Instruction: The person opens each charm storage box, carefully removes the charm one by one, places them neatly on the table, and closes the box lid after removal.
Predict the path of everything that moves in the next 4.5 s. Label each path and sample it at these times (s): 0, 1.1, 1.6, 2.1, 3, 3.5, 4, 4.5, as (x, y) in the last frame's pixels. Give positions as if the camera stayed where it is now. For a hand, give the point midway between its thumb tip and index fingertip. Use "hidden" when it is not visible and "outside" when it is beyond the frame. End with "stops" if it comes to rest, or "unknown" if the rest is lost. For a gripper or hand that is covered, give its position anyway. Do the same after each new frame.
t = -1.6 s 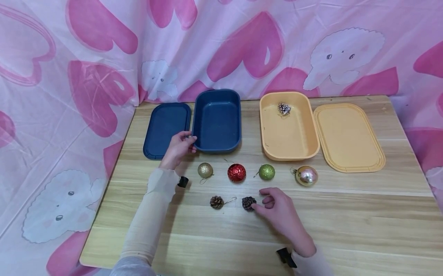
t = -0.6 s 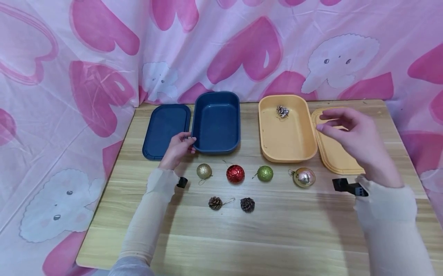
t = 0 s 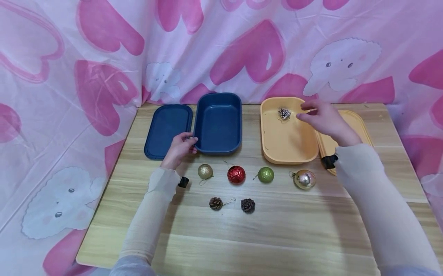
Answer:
white-tipped pine cone: (284, 114) (282, 114) (280, 117) (279, 119) (274, 124) (273, 126) (277, 121) (280, 117)
right hand: (300, 109) (283, 117) (284, 122) (282, 124) (278, 125) (275, 127) (278, 123) (281, 118)

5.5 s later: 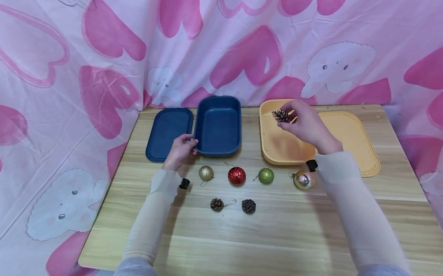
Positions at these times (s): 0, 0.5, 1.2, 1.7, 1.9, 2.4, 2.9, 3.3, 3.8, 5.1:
white-tipped pine cone: (281, 116) (282, 123) (284, 148) (280, 169) (282, 177) (282, 191) (283, 197) (284, 198) (284, 200) (284, 203)
right hand: (282, 117) (282, 124) (286, 149) (282, 171) (282, 180) (283, 195) (284, 200) (285, 202) (285, 203) (292, 202)

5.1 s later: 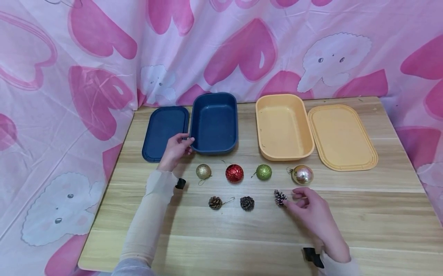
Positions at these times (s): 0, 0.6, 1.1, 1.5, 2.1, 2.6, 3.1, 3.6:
left hand: (191, 136) (198, 121) (250, 132) (259, 140) (263, 141) stops
right hand: (290, 198) (343, 180) (382, 165) (385, 166) (375, 168) (376, 167) (372, 169) unknown

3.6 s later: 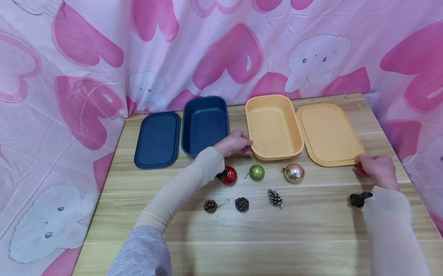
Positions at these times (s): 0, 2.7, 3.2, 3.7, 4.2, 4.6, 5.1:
yellow box lid: hidden (342, 114) (336, 107) (327, 105) (312, 103) (287, 111) (279, 121)

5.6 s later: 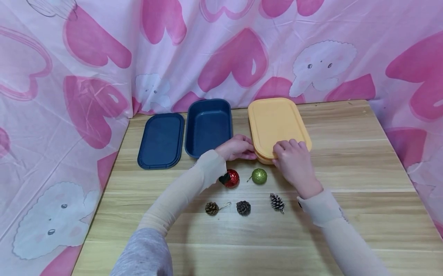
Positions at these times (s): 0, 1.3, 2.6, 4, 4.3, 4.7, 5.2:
left hand: (256, 148) (258, 147) (191, 132) (139, 167) (138, 165) (136, 163) (139, 157)
right hand: (277, 156) (275, 163) (263, 153) (229, 150) stops

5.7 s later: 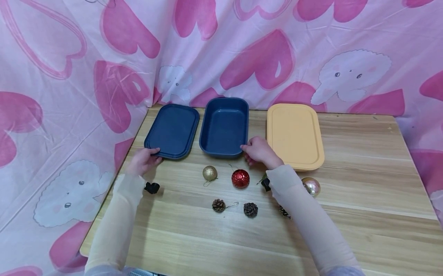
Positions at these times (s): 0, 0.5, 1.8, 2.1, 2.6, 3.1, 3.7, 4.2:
dark blue box lid: (172, 132) (171, 130) (187, 116) (199, 118) (215, 121) (222, 124) stops
left hand: (158, 149) (157, 146) (174, 142) (189, 140) (214, 138) (225, 149) (200, 138) (203, 137)
right hand: (244, 151) (244, 151) (246, 148) (239, 138) (232, 136) (240, 137) (245, 140) (247, 139)

